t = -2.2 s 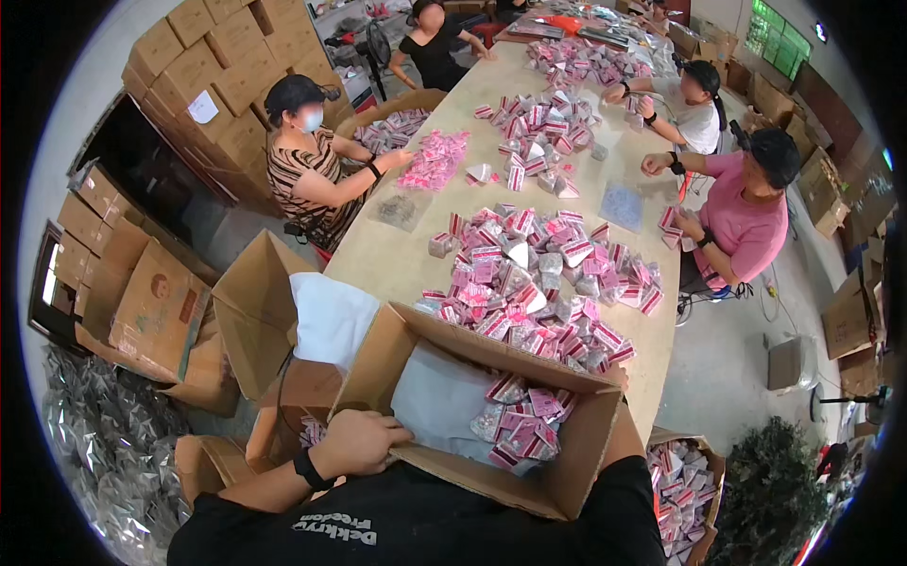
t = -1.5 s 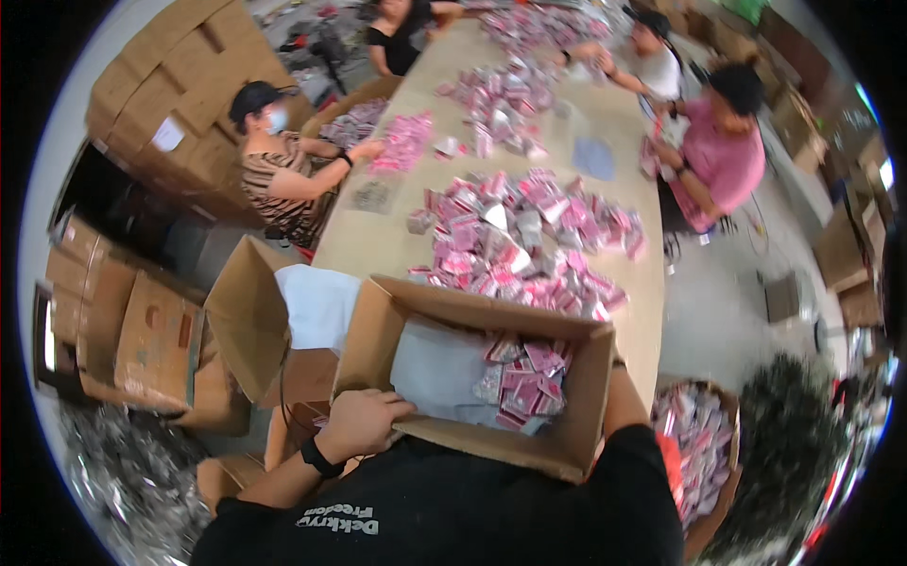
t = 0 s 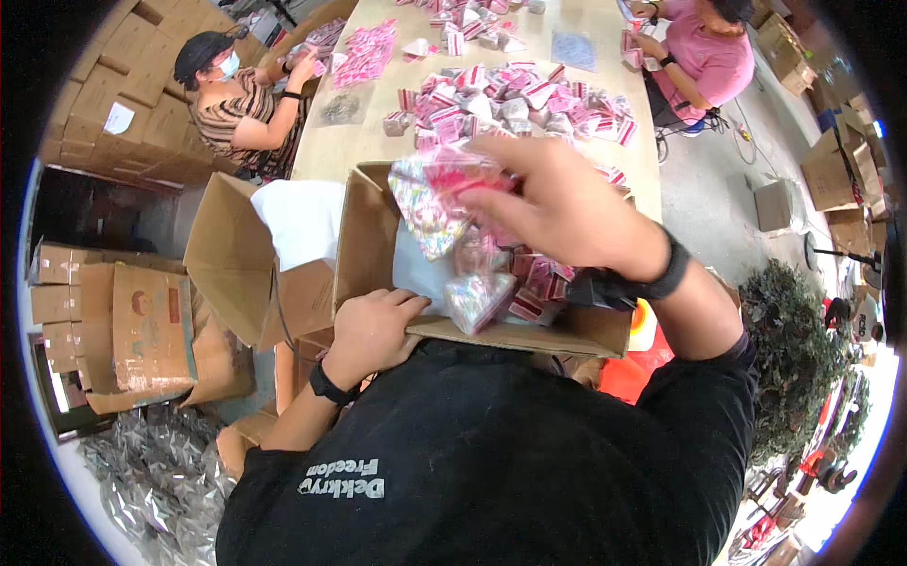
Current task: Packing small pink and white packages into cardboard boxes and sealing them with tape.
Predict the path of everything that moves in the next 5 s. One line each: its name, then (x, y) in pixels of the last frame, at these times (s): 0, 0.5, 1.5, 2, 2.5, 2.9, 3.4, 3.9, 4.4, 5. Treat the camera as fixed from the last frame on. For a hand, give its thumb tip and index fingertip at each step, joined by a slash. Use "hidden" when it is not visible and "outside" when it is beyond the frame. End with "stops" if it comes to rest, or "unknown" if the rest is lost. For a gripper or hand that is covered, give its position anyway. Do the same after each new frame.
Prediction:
open cardboard box with white liner and pink packages: (479, 266) (483, 268) (486, 255) (480, 256) (487, 246) stops
bunch of cake-slice packages with pink tags: (453, 226) (437, 257) (431, 236) (391, 198) (412, 266) (495, 275) (568, 210) (608, 165) (607, 161) (646, 150)
left hand: (413, 332)/(423, 303) (423, 339)/(426, 301) (408, 192)/(433, 187) (325, 153)/(371, 135) (382, 196)/(455, 142) (461, 185)/(550, 130) (497, 111)/(522, 88) (536, 31)/(495, 26) (564, 9)/(540, 4) (448, 47)/(469, 0)
right hand: (478, 198)/(468, 173) (522, 170)/(514, 161) (595, 297)/(595, 287) (584, 299)/(587, 285) (596, 314)/(604, 265) (538, 251)/(537, 204) (641, 168)/(618, 128) (673, 102)/(648, 63) (637, 59)/(620, 22) (669, 41)/(650, 16)

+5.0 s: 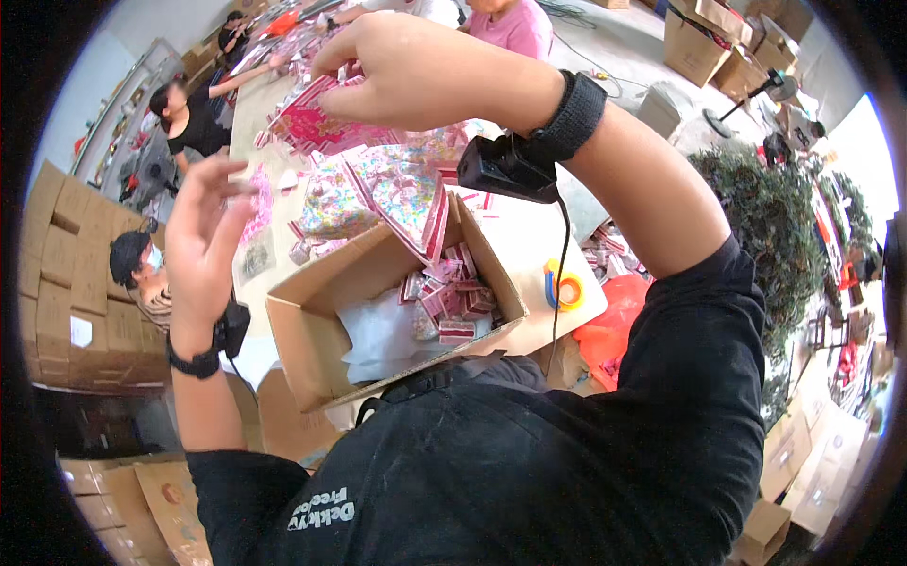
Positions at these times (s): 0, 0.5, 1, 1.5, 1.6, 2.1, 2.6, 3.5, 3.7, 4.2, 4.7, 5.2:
bunch of cake-slice packages with pink tags: (380, 173) (447, 117) (509, 94) (495, 87) (498, 87) (490, 83) (423, 198) (398, 300) (399, 301) (409, 299) (411, 311) (413, 313)
left hand: (242, 200)/(240, 164) (348, 386)/(336, 360) (351, 374)/(339, 363) (352, 373)/(341, 364) (353, 372)/(344, 363) (352, 374)/(343, 366) (331, 304)/(296, 268) (348, 305)/(355, 300) (345, 299)/(342, 290) (355, 287)/(356, 288) (394, 278)/(395, 286) (385, 275)/(391, 282)
right hand: (334, 100)/(334, 86) (429, 55)/(433, 49) (504, 50)/(505, 49) (496, 46)/(498, 48) (497, 48)/(500, 49) (485, 42)/(490, 42) (418, 108)/(414, 102) (414, 252)/(408, 245) (425, 252)/(420, 246) (426, 258)/(420, 249) (401, 274)/(394, 261) (401, 271)/(399, 266)

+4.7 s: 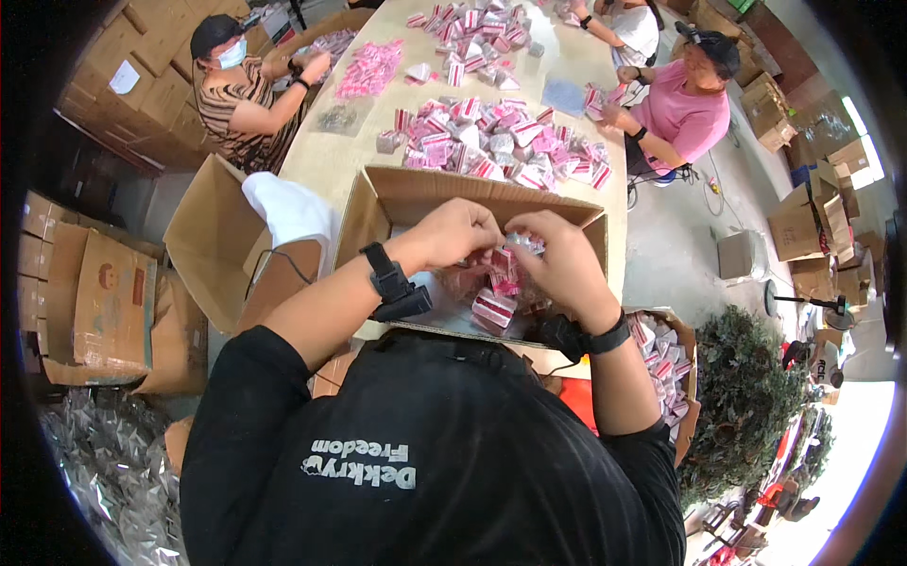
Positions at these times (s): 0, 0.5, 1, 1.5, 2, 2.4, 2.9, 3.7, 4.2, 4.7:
bunch of cake-slice packages with pink tags: (496, 280) (496, 283) (498, 283) (499, 286) (501, 277) (494, 294) (503, 280) (509, 254) (503, 259) (516, 264)
left hand: (500, 240)/(495, 247) (495, 232)/(495, 242) (497, 236)/(492, 239) (497, 235)/(497, 236) (465, 200)/(472, 194) (511, 433)/(509, 428) (551, 239)/(534, 234) (454, 191)/(453, 188) (431, 208)/(434, 200) (443, 239)/(440, 236)
right hand: (517, 245)/(518, 229) (513, 240)/(513, 234) (515, 237)/(515, 236) (517, 235)/(513, 238) (508, 223)/(504, 229) (505, 243)/(504, 246) (501, 218)/(499, 221) (482, 226)/(485, 222) (484, 241)/(484, 238) (648, 312)/(656, 309)

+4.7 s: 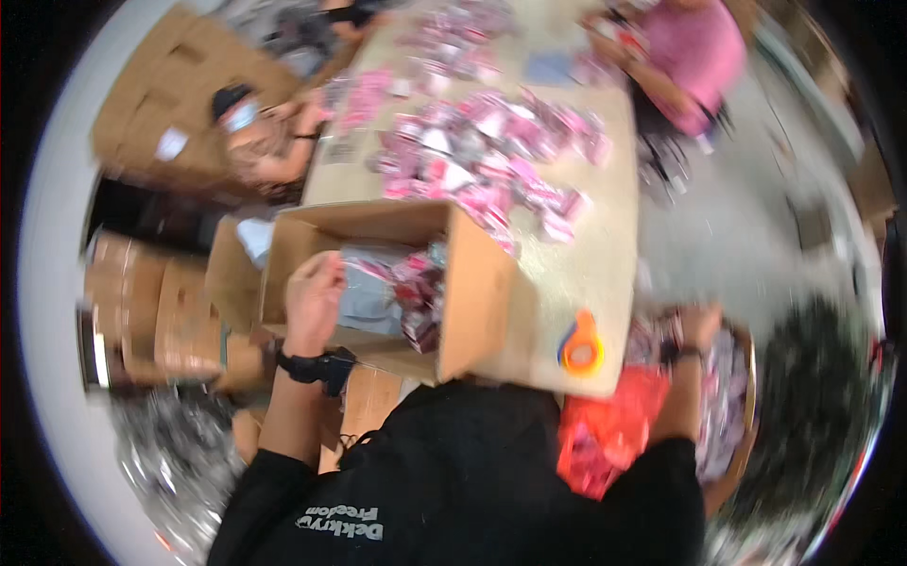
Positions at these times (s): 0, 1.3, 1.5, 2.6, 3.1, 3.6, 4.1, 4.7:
bunch of cake-slice packages with pink tags: (397, 276) (335, 297) (334, 281) (353, 308) (359, 300) (350, 304) (348, 304) (365, 306)
single pink and white cake-slice package: hidden (373, 255) (381, 266) (342, 257) (350, 252) (347, 241) (346, 237) (334, 244)
left hand: (298, 274)/(305, 269) (349, 304)/(358, 303) (342, 307)/(353, 307) (352, 267)/(364, 270) (347, 261)/(358, 264) (347, 257)/(359, 259) (348, 259)/(362, 260) (326, 224)/(322, 263)
right hand: (664, 288)/(675, 283) (376, 281)/(380, 225) (392, 299)/(375, 235) (354, 285)/(334, 242) (442, 172)/(445, 178) (348, 275)/(352, 286) (352, 270)/(357, 273) (389, 256)/(389, 264)

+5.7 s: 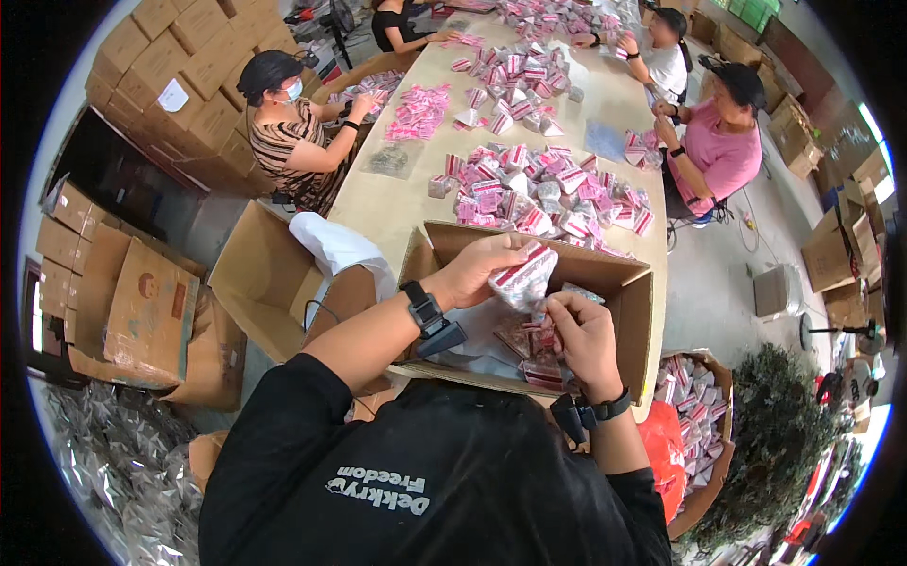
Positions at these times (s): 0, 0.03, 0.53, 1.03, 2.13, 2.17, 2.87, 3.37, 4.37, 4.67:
single pink and white cake-slice package: (523, 277) (524, 284) (507, 320) (508, 324) (504, 311) (504, 311) (506, 321) (501, 292) stops
left hand: (525, 257)/(542, 252) (525, 258)/(543, 254) (537, 311)/(533, 309) (537, 306)/(527, 312) (530, 283)/(530, 288) (530, 284)/(531, 288) (535, 290)/(538, 298) (522, 253)/(528, 262) (511, 235)/(522, 236) (515, 238)/(526, 242)
right hand: (551, 303)/(542, 314) (552, 304)/(543, 314) (546, 309)/(550, 314) (549, 317)/(550, 318) (542, 290)/(546, 284) (543, 290)/(546, 283) (545, 297)/(548, 293) (554, 295)/(556, 284) (546, 310)/(545, 296) (542, 314)/(542, 301)

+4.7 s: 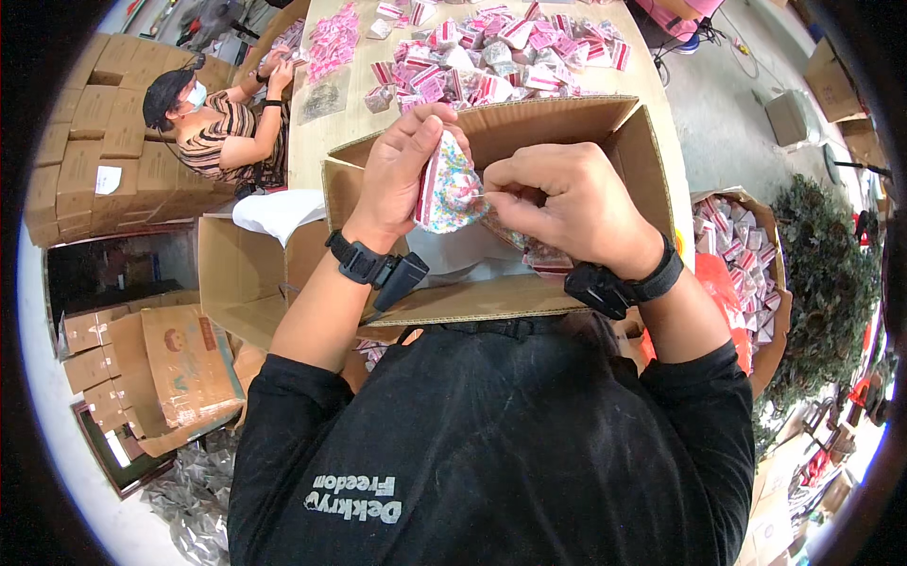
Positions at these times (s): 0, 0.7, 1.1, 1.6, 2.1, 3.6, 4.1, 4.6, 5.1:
bunch of cake-slice packages with pink tags: (531, 243) (536, 254) (526, 249) (521, 249) (521, 247) (518, 241) (520, 242) (516, 236) (514, 235)
left hand: (431, 120)/(453, 117) (401, 133)/(437, 141) (416, 127)/(446, 136) (430, 126)/(449, 135) (439, 128)/(454, 133) (457, 125)/(461, 131) (453, 130)/(448, 128) (451, 135)/(444, 132) (444, 129)/(440, 124)
right hand: (501, 203)/(496, 185) (498, 220)/(492, 203) (500, 218)/(491, 201) (499, 214)/(491, 198) (504, 210)/(497, 193) (505, 211)/(502, 198) (492, 192)/(492, 183) (486, 197)/(488, 176) (500, 188)/(500, 175)

